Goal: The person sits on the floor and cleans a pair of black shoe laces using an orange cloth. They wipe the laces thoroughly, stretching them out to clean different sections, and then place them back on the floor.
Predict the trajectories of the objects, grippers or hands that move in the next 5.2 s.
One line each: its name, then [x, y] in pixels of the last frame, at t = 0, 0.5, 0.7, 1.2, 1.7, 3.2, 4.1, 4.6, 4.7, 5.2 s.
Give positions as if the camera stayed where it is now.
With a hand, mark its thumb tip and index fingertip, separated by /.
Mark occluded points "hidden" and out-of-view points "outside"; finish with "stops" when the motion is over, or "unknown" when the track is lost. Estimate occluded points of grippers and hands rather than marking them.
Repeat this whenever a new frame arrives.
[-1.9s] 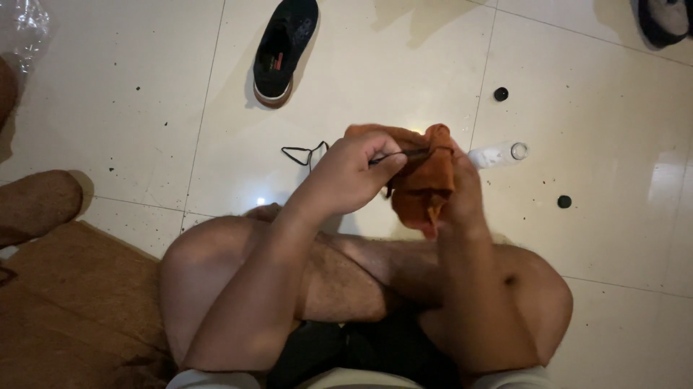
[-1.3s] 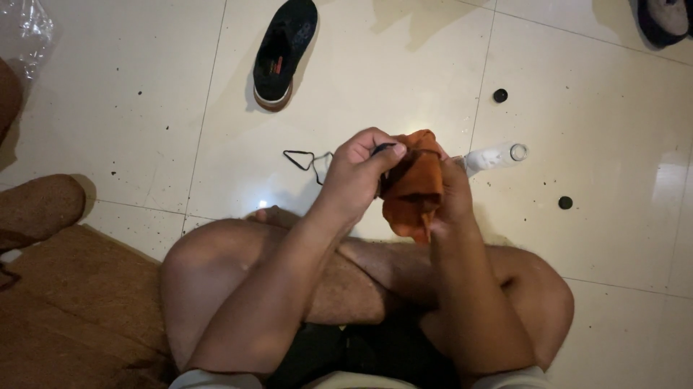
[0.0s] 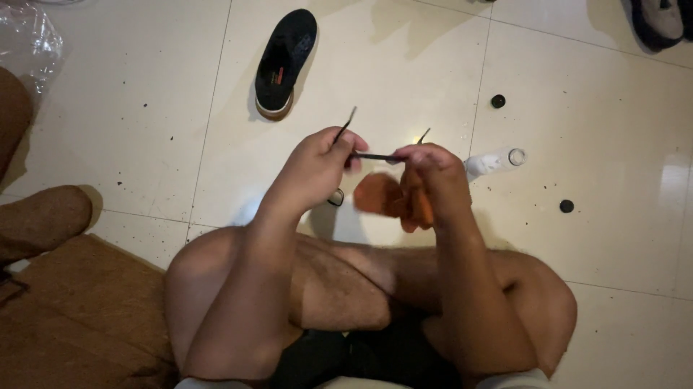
orange cloth: [403, 197] [404, 215] [402, 215] [413, 202] [423, 168] [399, 191] [401, 186] [400, 192] [411, 201] [407, 209]
black shoelace: [368, 158] [362, 193] [368, 193] [375, 148] [309, 184] [309, 188] [309, 189] [310, 189] [310, 188] [373, 155]
left hand: [350, 136]/[366, 148] [394, 172]/[398, 164] [392, 167]/[398, 168] [380, 151]/[385, 152] [389, 154]/[395, 148] [389, 162]/[400, 159] [396, 179]/[403, 178] [392, 184]/[407, 177] [401, 173]/[407, 171] [400, 154]/[401, 145]
right hand: [413, 155]/[398, 153] [385, 188]/[377, 184] [381, 191]/[373, 188] [433, 159]/[423, 146] [431, 151]/[438, 138] [419, 156]/[416, 150] [412, 162]/[412, 158] [414, 164]/[410, 166] [435, 153]/[424, 158] [414, 168]/[404, 163]

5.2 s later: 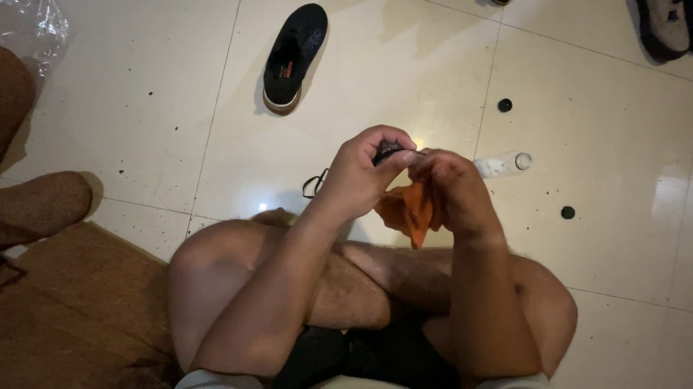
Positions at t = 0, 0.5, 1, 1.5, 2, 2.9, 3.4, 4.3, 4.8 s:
orange cloth: [415, 209] [422, 191] [537, 158] [515, 151] [485, 158] [426, 156] [425, 151] [418, 156] [426, 158]
black shoelace: [383, 153] [394, 156] [343, 181] [500, 108] [486, 79] [399, 126] [382, 193] [370, 161] [388, 170]
left hand: [411, 153]/[413, 144] [422, 164]/[424, 151] [106, 16]/[194, 51] [483, 121]/[484, 109] [492, 104]/[473, 106] [431, 125]/[433, 124] [430, 116]/[435, 118] [397, 96]/[398, 89] [425, 125]/[426, 119]
right hand: [424, 167]/[413, 163] [426, 169]/[434, 153] [620, 106]/[622, 115] [515, 89]/[522, 80] [510, 148]/[521, 88] [452, 127]/[455, 99] [409, 147]/[422, 135] [422, 132]/[433, 99] [403, 159]/[401, 154]

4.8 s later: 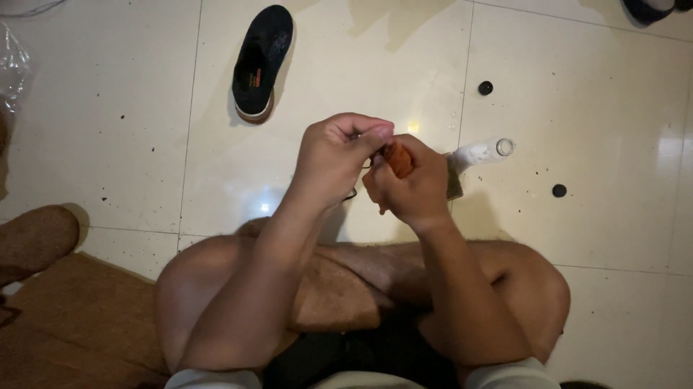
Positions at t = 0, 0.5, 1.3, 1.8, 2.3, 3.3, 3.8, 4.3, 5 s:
orange cloth: [397, 162] [379, 167] [396, 152] [380, 153] [395, 161] [395, 160] [401, 175] [380, 190] [384, 203]
black shoelace: [360, 178] [355, 193] [341, 199] [344, 193] [342, 187] [337, 191] [317, 179] [328, 160] [345, 130]
left hand: [390, 130]/[391, 124] [381, 131]/[387, 130] [387, 148]/[365, 131] [364, 148]/[362, 142] [357, 149]/[358, 140] [367, 126]/[385, 109] [398, 136]/[411, 111] [394, 132]/[399, 130] [314, 75]/[314, 78]
right hand: [374, 165]/[372, 160] [362, 161]/[376, 175] [415, 150]/[405, 110] [398, 151]/[398, 151] [415, 135]/[410, 145] [425, 144]/[413, 136] [402, 131]/[377, 140] [391, 145]/[390, 158] [385, 175]/[381, 186]

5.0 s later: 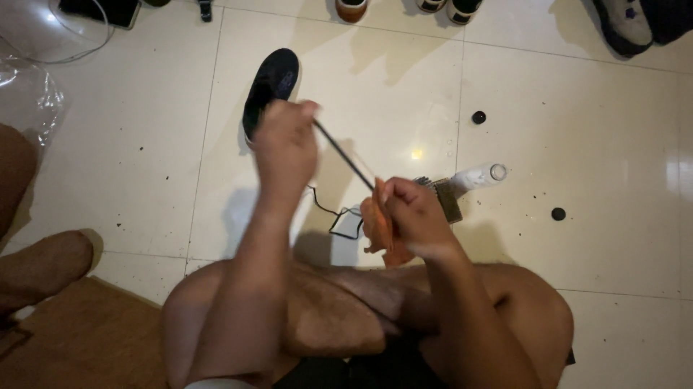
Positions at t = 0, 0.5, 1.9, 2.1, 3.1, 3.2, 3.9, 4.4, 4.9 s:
orange cloth: [382, 225] [430, 242] [364, 204] [367, 215] [392, 211] [391, 211] [385, 218] [439, 211] [383, 207]
black shoelace: [344, 158] [320, 163] [288, 155] [298, 151] [375, 188] [375, 190] [346, 168] [340, 193] [369, 178]
left hand: [316, 110]/[317, 112] [187, 88]/[201, 89] [349, 132]/[368, 119] [355, 136]/[371, 123] [381, 189]/[391, 176] [378, 188]/[384, 178] [317, 126]/[322, 124] [332, 152]/[332, 146] [383, 184]/[391, 179]
right hand: [382, 199]/[379, 209] [436, 224]/[436, 237] [367, 201]/[370, 205] [374, 193]/[370, 198] [398, 189]/[401, 185] [397, 190]/[401, 186] [391, 207]/[386, 200] [437, 186]/[432, 185] [384, 200]/[391, 176]

